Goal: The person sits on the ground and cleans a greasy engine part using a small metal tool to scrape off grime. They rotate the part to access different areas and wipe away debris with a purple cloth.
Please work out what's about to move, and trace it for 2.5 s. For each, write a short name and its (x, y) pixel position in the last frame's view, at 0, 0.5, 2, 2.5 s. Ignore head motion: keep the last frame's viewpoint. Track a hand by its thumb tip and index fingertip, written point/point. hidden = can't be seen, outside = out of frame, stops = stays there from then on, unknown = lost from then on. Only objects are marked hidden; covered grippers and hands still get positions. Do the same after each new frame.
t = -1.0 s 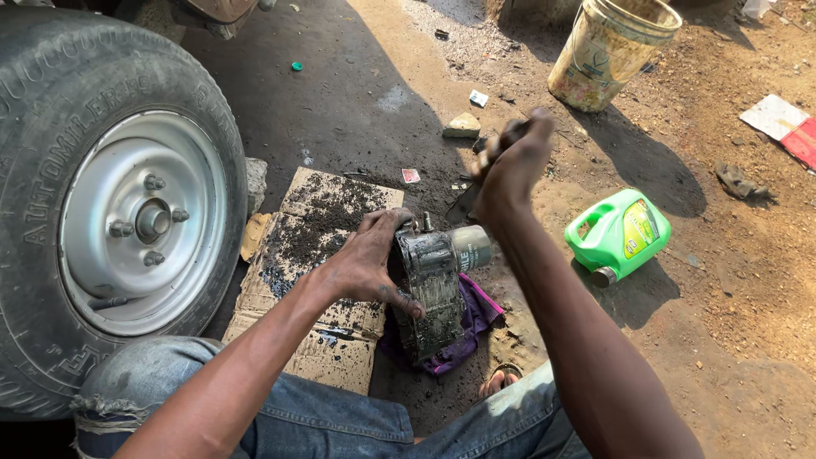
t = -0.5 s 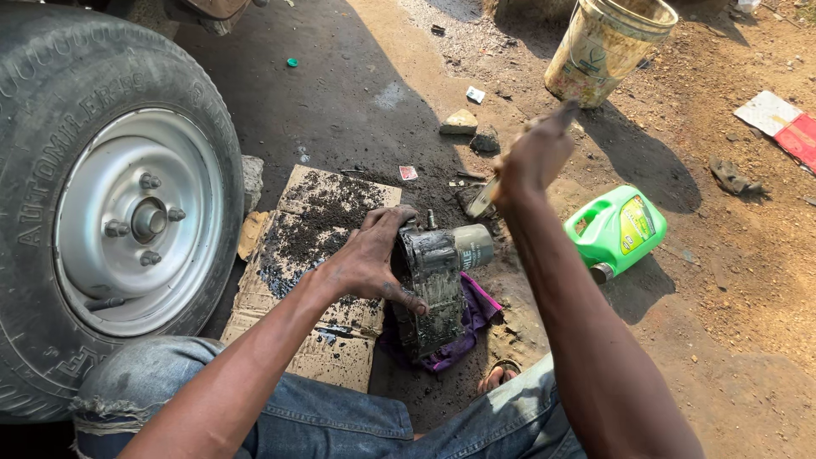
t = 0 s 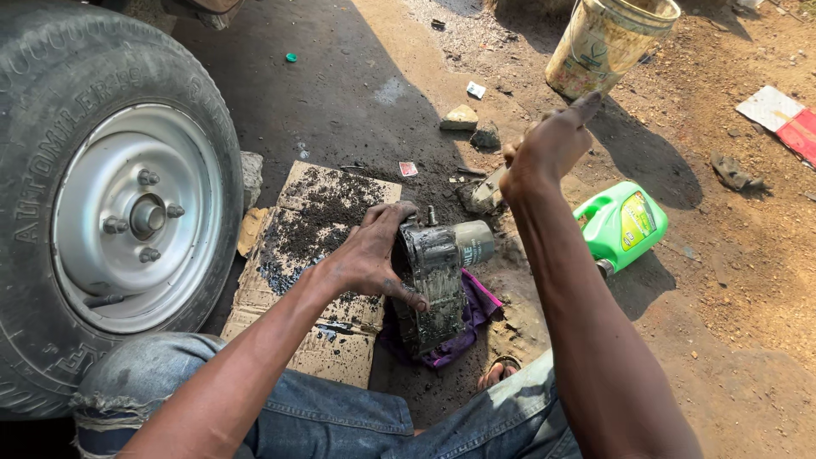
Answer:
small wooden-handled cleaning brush: (492, 185) (477, 191) (433, 217) (437, 227)
right hand: (569, 110)/(528, 144) (542, 107)/(511, 137) (468, 126)/(459, 156) (500, 146)/(481, 163)

